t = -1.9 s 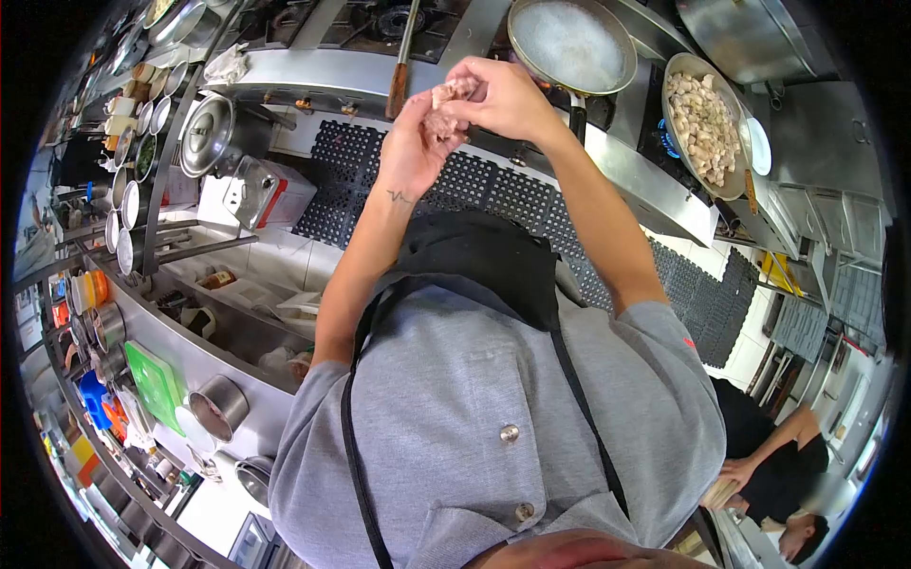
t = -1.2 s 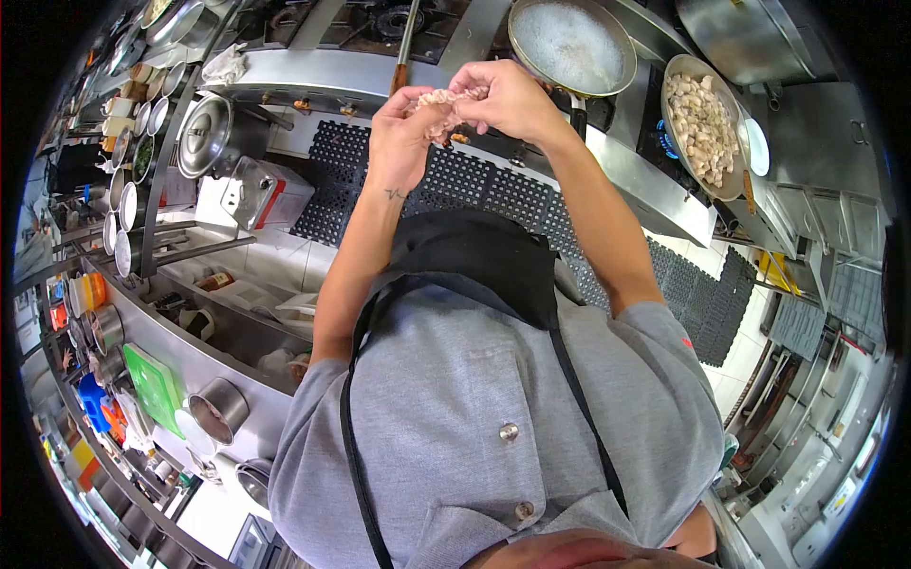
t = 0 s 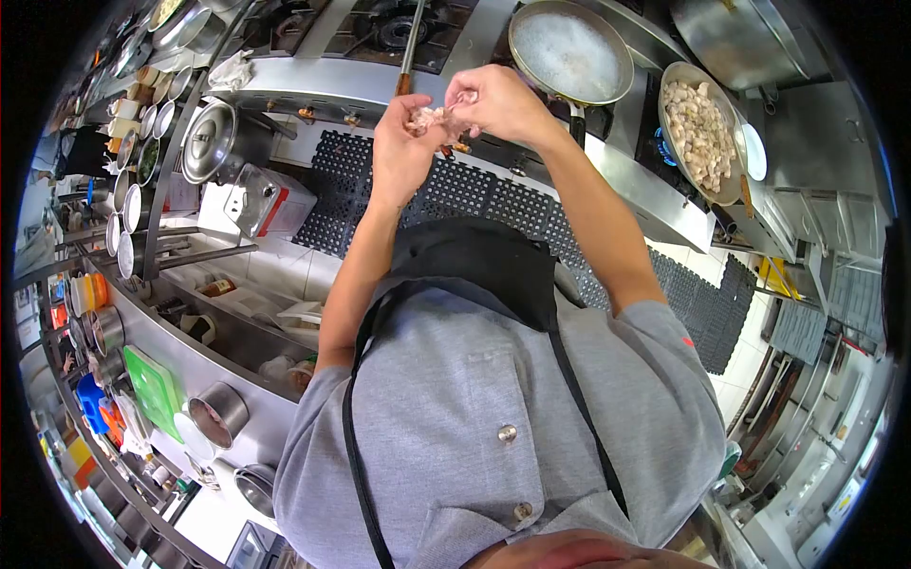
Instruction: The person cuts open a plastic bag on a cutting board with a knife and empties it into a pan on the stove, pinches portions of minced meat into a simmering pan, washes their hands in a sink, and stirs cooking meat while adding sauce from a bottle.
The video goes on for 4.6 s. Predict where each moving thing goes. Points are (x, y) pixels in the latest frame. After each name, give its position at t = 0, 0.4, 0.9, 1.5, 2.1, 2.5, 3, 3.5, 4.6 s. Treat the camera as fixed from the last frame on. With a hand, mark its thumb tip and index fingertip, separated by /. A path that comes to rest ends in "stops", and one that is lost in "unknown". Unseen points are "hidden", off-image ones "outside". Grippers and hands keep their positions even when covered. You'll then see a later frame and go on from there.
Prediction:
clump of raw minced meat: (426, 121) (429, 128) (432, 135) (431, 138) (432, 132) (432, 127) (392, 155) (235, 323) hidden
left hand: (442, 127)/(428, 102) (456, 137)/(434, 106) (451, 139)/(430, 109) (451, 144)/(419, 105) (447, 136)/(433, 114) (439, 133)/(430, 111) (396, 157)/(390, 141) (219, 325)/(218, 315) (254, 469)/(254, 458)
right hand: (454, 111)/(451, 107) (438, 129)/(446, 119) (458, 96)/(445, 96) (444, 121)/(436, 119) (473, 85)/(464, 87) (512, 48)/(520, 77) (561, 44)/(533, 56) (589, 31)/(603, 32) (575, 77)/(582, 66)

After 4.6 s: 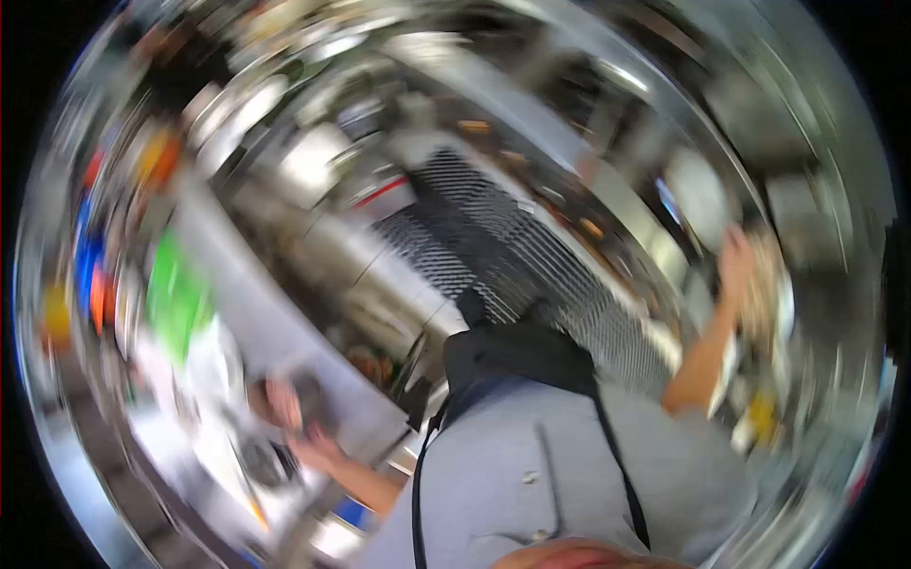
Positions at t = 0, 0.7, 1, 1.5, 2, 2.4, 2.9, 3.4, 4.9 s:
left hand: (290, 432)/(291, 420) (551, 344)/(545, 346) (629, 382)/(623, 381) (760, 442)/(759, 436) (810, 440)/(811, 435) (832, 387)/(833, 376) (828, 381)/(831, 372) (832, 388)/(833, 387) (829, 388)/(828, 389)
right hand: (724, 237)/(728, 230) (680, 483)/(686, 482) (693, 501)/(694, 498) (625, 492)/(623, 490) (714, 502)/(712, 501) (749, 507)/(747, 506) (806, 463)/(805, 462) (833, 386)/(832, 383) (830, 385)/(828, 384)

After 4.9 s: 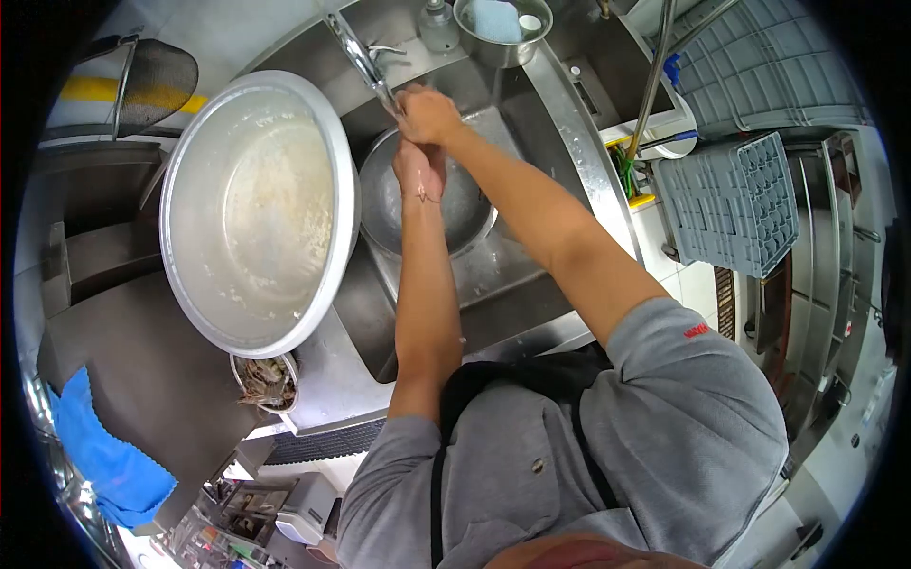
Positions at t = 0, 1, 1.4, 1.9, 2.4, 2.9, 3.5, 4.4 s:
slotted metal spoon with wooden handle: (214, 470) (214, 470) (214, 470) (214, 470) (214, 470) (213, 468) (188, 453) (188, 477)
left hand: (398, 119)/(416, 106) (430, 205)/(443, 211) (438, 461)/(441, 458) (470, 501)/(469, 499) (432, 506)/(432, 506) (304, 524)/(303, 523) (219, 494)/(221, 497) (211, 494)/(211, 494)
right hand: (390, 109)/(398, 103) (377, 61)/(384, 57) (401, 106)/(410, 121) (354, 450)/(348, 447) (280, 487)/(277, 480) (214, 473)/(209, 460) (191, 459)/(193, 453) (194, 489)/(192, 485)

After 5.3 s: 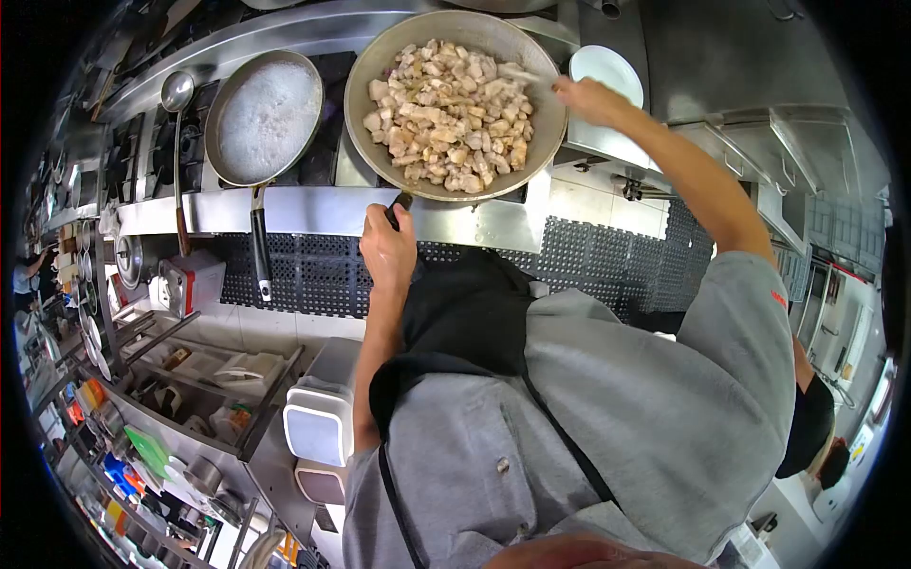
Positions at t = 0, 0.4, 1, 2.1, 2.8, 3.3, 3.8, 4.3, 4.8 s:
slotted metal spoon with wooden handle: (535, 78) (526, 108) (580, 74) (543, 105) (552, 89) (561, 138) (487, 165) (527, 145) (511, 95)
left hand: (400, 208)/(386, 213) (401, 208)/(385, 215) (402, 206)/(388, 216) (409, 210)/(392, 218) (440, 223)/(419, 228) (441, 223)/(421, 227) (435, 221)/(417, 225) stops
right hand: (558, 93)/(562, 94) (568, 122)/(568, 118) (615, 96)/(616, 86) (588, 133)/(590, 126) (619, 129)/(617, 114) (627, 129)/(627, 116) (511, 163)/(520, 174) (589, 155)/(577, 172) (582, 100)/(575, 87)

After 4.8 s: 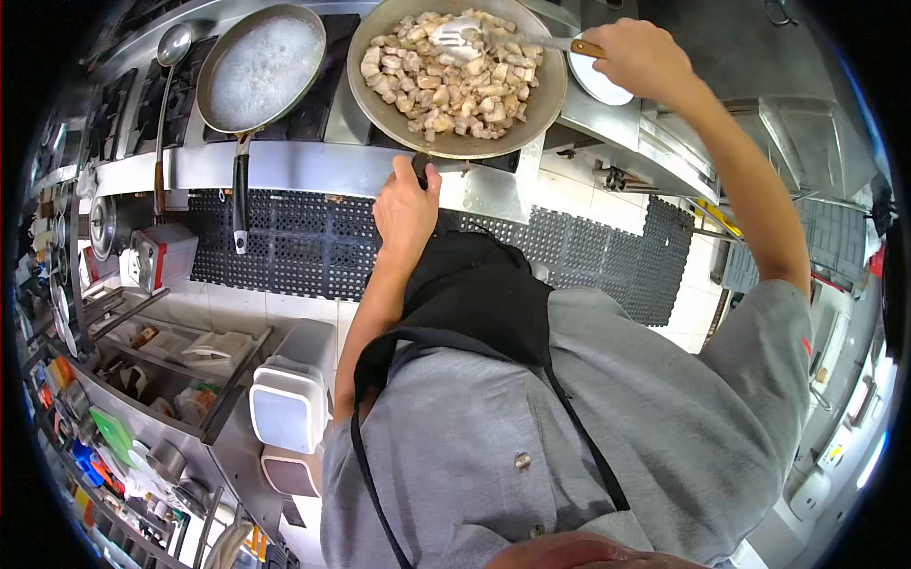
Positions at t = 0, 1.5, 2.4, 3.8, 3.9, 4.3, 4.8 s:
slotted metal spoon with wooden handle: (534, 41) (558, 92) (514, 45) (576, 41) (554, 70) (558, 76) (570, 99)
left hand: (431, 169)/(408, 175) (433, 172)/(415, 175) (392, 150)/(372, 157) (433, 173)/(410, 177) stops
right hand: (594, 62)/(587, 50) (618, 115)/(613, 130) (542, 50)/(541, 46) (589, 52)/(592, 45) (573, 87)/(575, 86) (590, 106)/(592, 100) (594, 124)/(592, 119)

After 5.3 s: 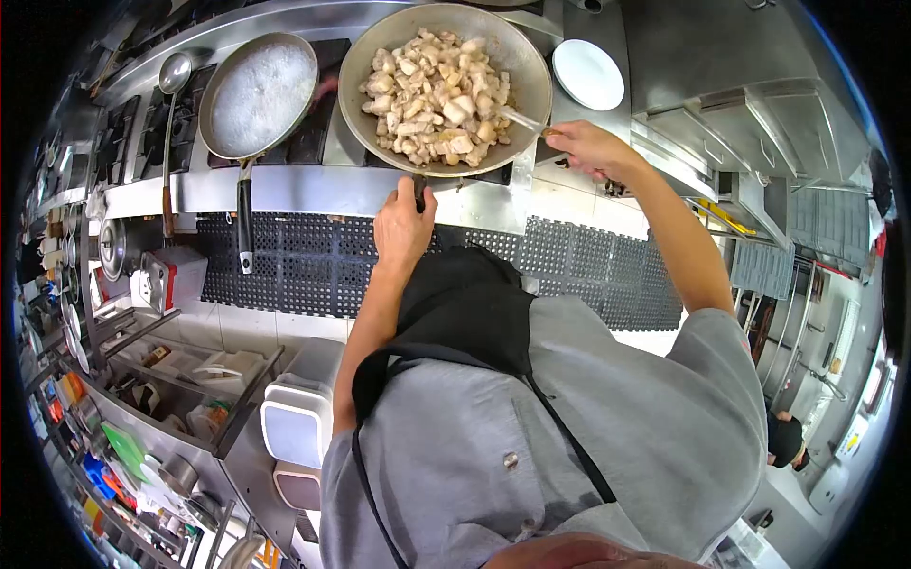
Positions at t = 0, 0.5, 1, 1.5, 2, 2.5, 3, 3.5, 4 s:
slotted metal spoon with wooden handle: (521, 121) (541, 87) (521, 117) (548, 27) (528, 71) (532, 103) (557, 68) (545, 52) (525, 118)
left hand: (428, 192)/(412, 194) (425, 191)/(406, 194) (426, 191)/(407, 195) (425, 191)/(406, 196) (425, 188)/(405, 195) (427, 190)/(405, 197) (431, 202)/(401, 196) (368, 319)/(360, 326) (342, 373)/(343, 379)
right hand: (551, 139)/(547, 146) (611, 135)/(606, 116) (571, 149)/(558, 126) (601, 55)/(593, 47) (569, 90)/(562, 85) (598, 133)/(585, 115) (591, 104)/(589, 91) (585, 90)/(583, 77) (547, 158)/(574, 143)

